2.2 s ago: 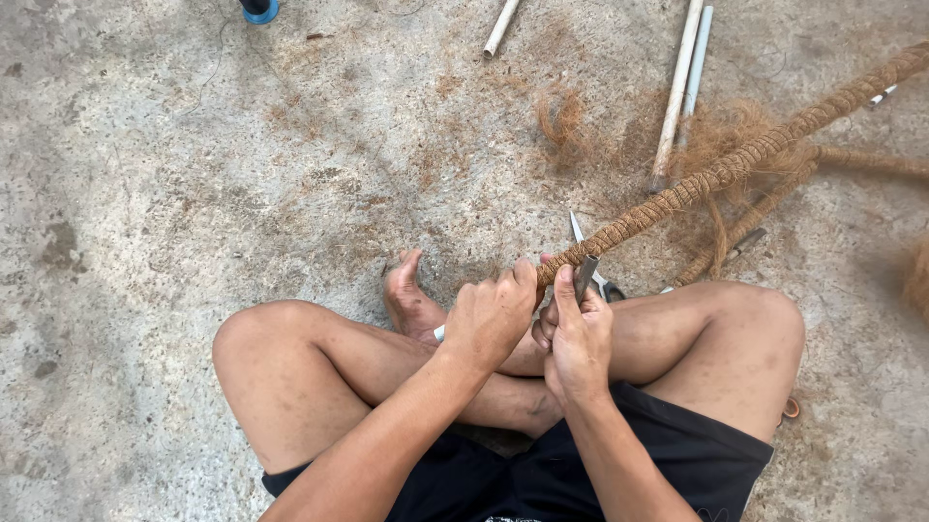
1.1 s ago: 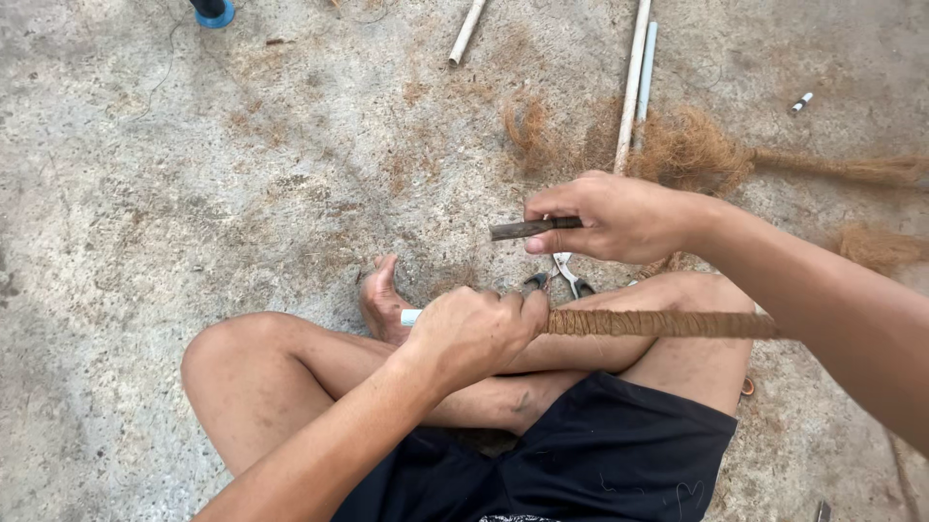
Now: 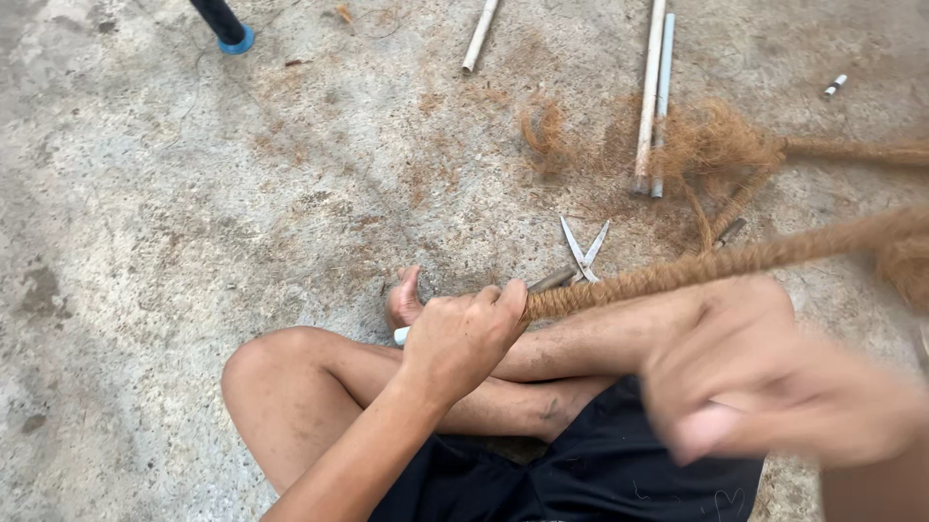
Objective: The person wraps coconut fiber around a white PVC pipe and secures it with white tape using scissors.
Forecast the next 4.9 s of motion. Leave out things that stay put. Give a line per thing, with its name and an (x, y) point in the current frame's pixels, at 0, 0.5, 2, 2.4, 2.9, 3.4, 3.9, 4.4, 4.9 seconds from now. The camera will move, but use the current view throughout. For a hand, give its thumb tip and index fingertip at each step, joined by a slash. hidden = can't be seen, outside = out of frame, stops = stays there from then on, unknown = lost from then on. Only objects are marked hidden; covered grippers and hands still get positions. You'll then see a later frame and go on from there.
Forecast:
long pipe wrapped in coconut fiber: (682, 271) (676, 180) (545, 95) (544, 91) (518, 111) (631, 148) outside (883, 341) (724, 383)
short dark tube: (549, 281) (577, 301) (494, 197) stops
left hand: (517, 311)/(503, 307) (543, 304)/(524, 282) (487, 247)/(470, 253) (489, 252)/(480, 262) (482, 239)/(462, 269) (536, 297)/(524, 316) (602, 375)/(581, 368) (577, 387)/(571, 373) (573, 382)/(562, 364)
right hand: (652, 381)/(660, 396) (593, 281)/(583, 289) (526, 251)/(550, 288) (528, 261)/(513, 231) (513, 254)/(537, 289) (566, 313)/(588, 331) (652, 376)/(678, 378) (584, 379)/(596, 372) (564, 336)/(594, 327)

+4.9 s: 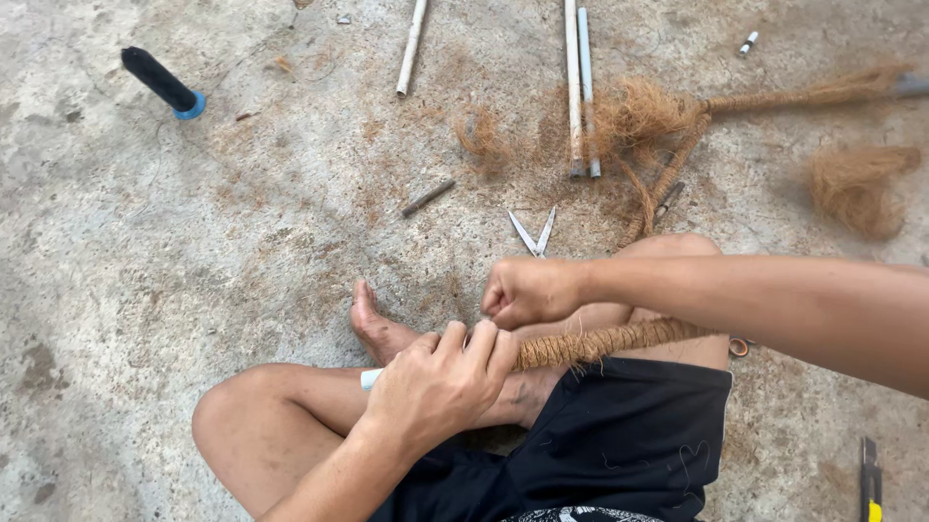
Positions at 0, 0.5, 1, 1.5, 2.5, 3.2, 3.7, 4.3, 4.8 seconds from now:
long pipe wrapped in coconut fiber: (631, 336) (607, 299) (577, 138) (500, 128) (588, 317) (557, 142) (505, 75) (668, 173) (586, 183)
left hand: (500, 363)/(484, 347) (470, 321)/(460, 316) (456, 274)/(438, 260) (426, 267)/(422, 265) (455, 336)/(461, 316) (445, 267)/(428, 257) (416, 257)/(427, 258) (472, 300)/(452, 262) (449, 282)/(439, 269)
right hand: (504, 322)/(528, 308) (496, 201)/(507, 212) (459, 295)/(442, 253) (456, 304)/(491, 316) (463, 309)/(496, 299) (448, 297)/(430, 288) (448, 290)/(457, 297) (458, 259)/(482, 260) (544, 190)/(523, 171)

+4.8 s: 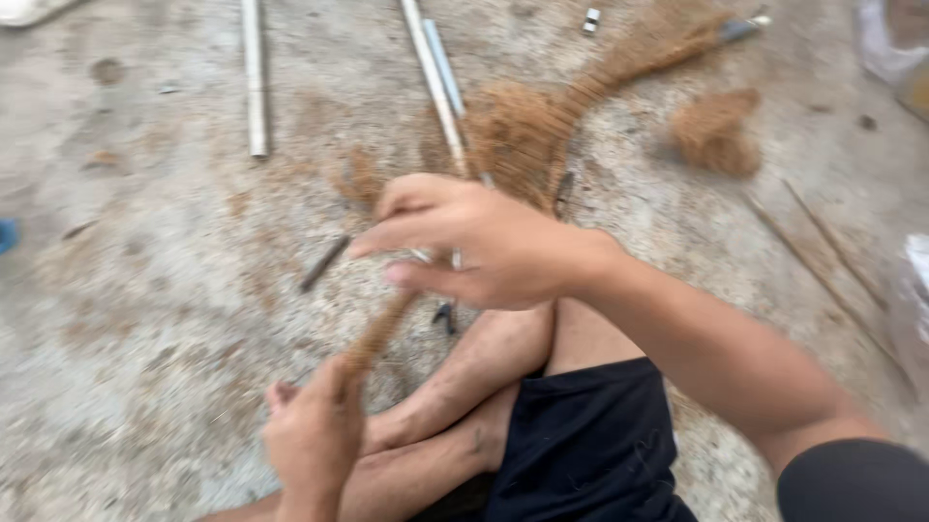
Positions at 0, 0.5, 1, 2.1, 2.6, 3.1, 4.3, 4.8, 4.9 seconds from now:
long pipe wrapped in coconut fiber: (472, 225) (287, 167) (385, 157) (469, 100) (460, 125) (529, 238) (507, 270) (410, 203) (397, 193)
short dark tube: (563, 191) (563, 191) (593, 199) (430, 289) (487, 387) (353, 368) (388, 339) (412, 324) (413, 322)
left hand: (358, 372)/(344, 362) (315, 329)/(309, 344) (400, 318)/(381, 320) (396, 288)/(408, 285) (359, 323)/(376, 324) (381, 394)/(390, 376) (385, 424)/(347, 412) (356, 399)/(343, 391) (357, 388)/(343, 386)
right hand: (415, 278)/(387, 263) (575, 214)/(588, 225) (592, 203)/(602, 207) (454, 317)/(445, 301) (496, 429)/(462, 363) (360, 405)/(330, 364) (494, 433)/(504, 418) (401, 348)/(380, 350) (403, 349)/(382, 351)

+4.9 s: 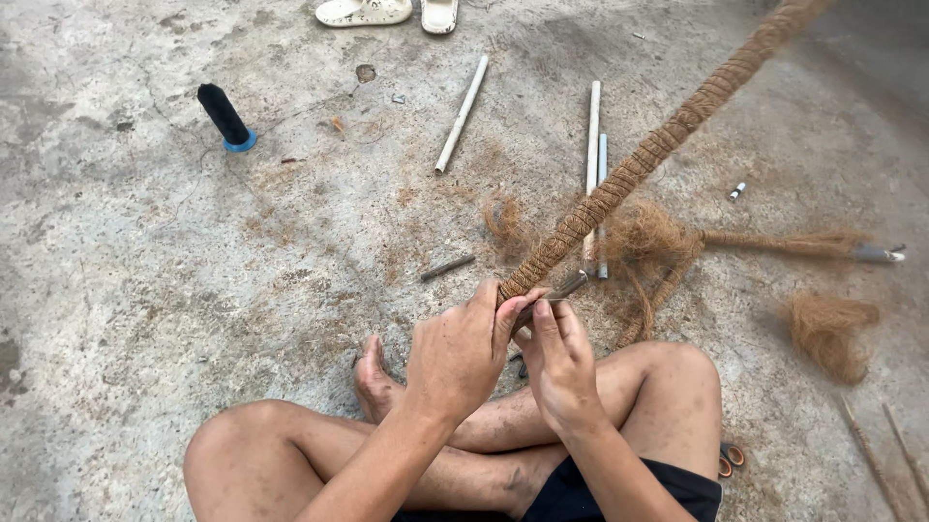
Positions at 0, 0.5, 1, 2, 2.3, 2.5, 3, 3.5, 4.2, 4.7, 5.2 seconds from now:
long pipe wrapped in coconut fiber: (631, 171) (656, 215) (664, 251) (706, 309) (663, 232) (658, 210) (574, 185) (602, 191) (609, 191) (515, 186) (508, 185)
short dark tube: (552, 296) (499, 341) (507, 325) (529, 301) (513, 277) (535, 294) (551, 283) (524, 309) (545, 323) (549, 322) (568, 289)
left hand: (523, 301)/(497, 306) (500, 306)/(470, 305) (475, 331)/(462, 315) (546, 355)/(513, 331) (533, 328)/(499, 317) (537, 331)/(528, 295) (523, 311)/(512, 298) (503, 317)/(481, 315) (507, 332)/(507, 353) (454, 306)/(443, 316) (458, 311)/(456, 323)
right hand: (546, 306)/(527, 301) (502, 362)/(498, 331) (522, 339)/(515, 326) (514, 296)/(523, 274) (640, 359)/(637, 379) (560, 313)/(522, 300) (532, 294)/(526, 279) (509, 311)/(503, 319) (528, 308)/(508, 312) (522, 319)/(525, 343) (543, 280)/(542, 297)

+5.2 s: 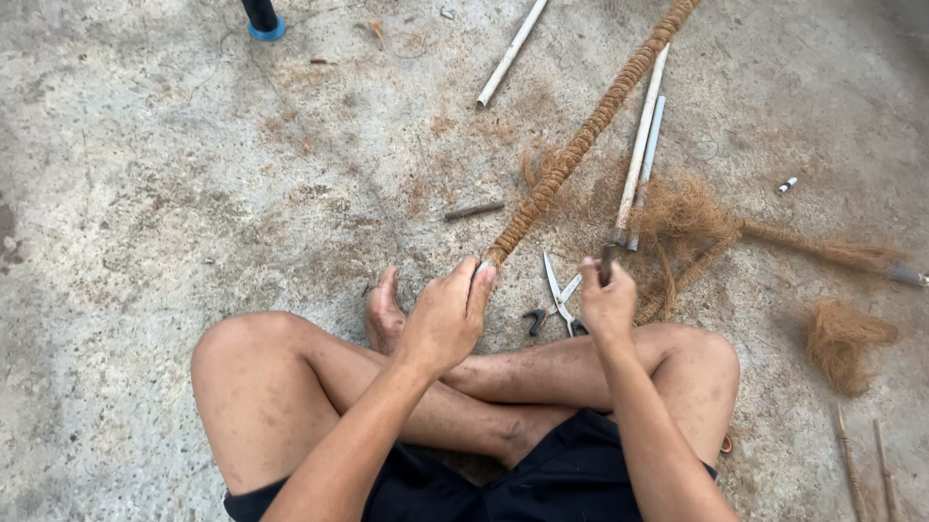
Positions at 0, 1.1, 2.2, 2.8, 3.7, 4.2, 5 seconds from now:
long pipe wrapped in coconut fiber: (581, 142) (612, 152) (615, 165) (697, 349) (541, 423) (526, 323) (619, 258)
short dark tube: (605, 270) (595, 221) (576, 277) (524, 257) (515, 300) (472, 248) (455, 23)
left hand: (493, 271)/(485, 282) (549, 289)/(534, 307) (516, 287)/(516, 296) (534, 379)/(514, 358) (410, 320)/(406, 312) (347, 200)/(346, 193) (464, 263)/(436, 242)
right hand: (582, 255)/(575, 272) (558, 220)/(557, 240) (556, 294)/(559, 285) (523, 278)/(531, 273) (505, 313)/(520, 327) (474, 272)/(474, 248) (464, 58)/(484, 53)

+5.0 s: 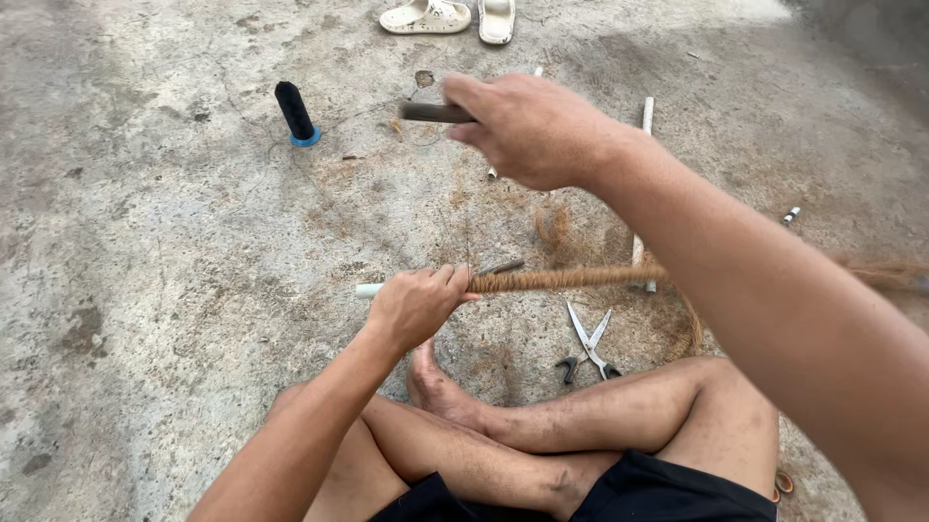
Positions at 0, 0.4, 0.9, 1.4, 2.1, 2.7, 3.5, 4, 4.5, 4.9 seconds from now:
long pipe wrapped in coconut fiber: (610, 274) (626, 350) (595, 351) (552, 335) (453, 379) (398, 130) (578, 174) (421, 143) (583, 182) (693, 212)
short dark tube: (440, 113) (495, 194) (496, 168) (535, 176) (491, 331) (477, 337) (489, 323) (819, 218) (551, 286) (515, 273)
left hand: (476, 299)/(449, 285) (492, 350)/(478, 326) (456, 344)/(444, 326) (400, 345)/(392, 329) (301, 324)/(306, 293) (351, 237)/(338, 243) (452, 257)/(426, 258) (432, 224)/(451, 244) (512, 256)/(524, 297) (531, 287)/(529, 340)
right hand: (449, 135)/(464, 130) (503, 207)/(509, 199) (500, 185)/(503, 204) (540, 189)/(541, 194) (505, 340)/(503, 351) (487, 352)/(477, 328) (544, 356)/(522, 326) (796, 244)/(813, 223) (561, 299)/(550, 279) (533, 285)/(512, 263)

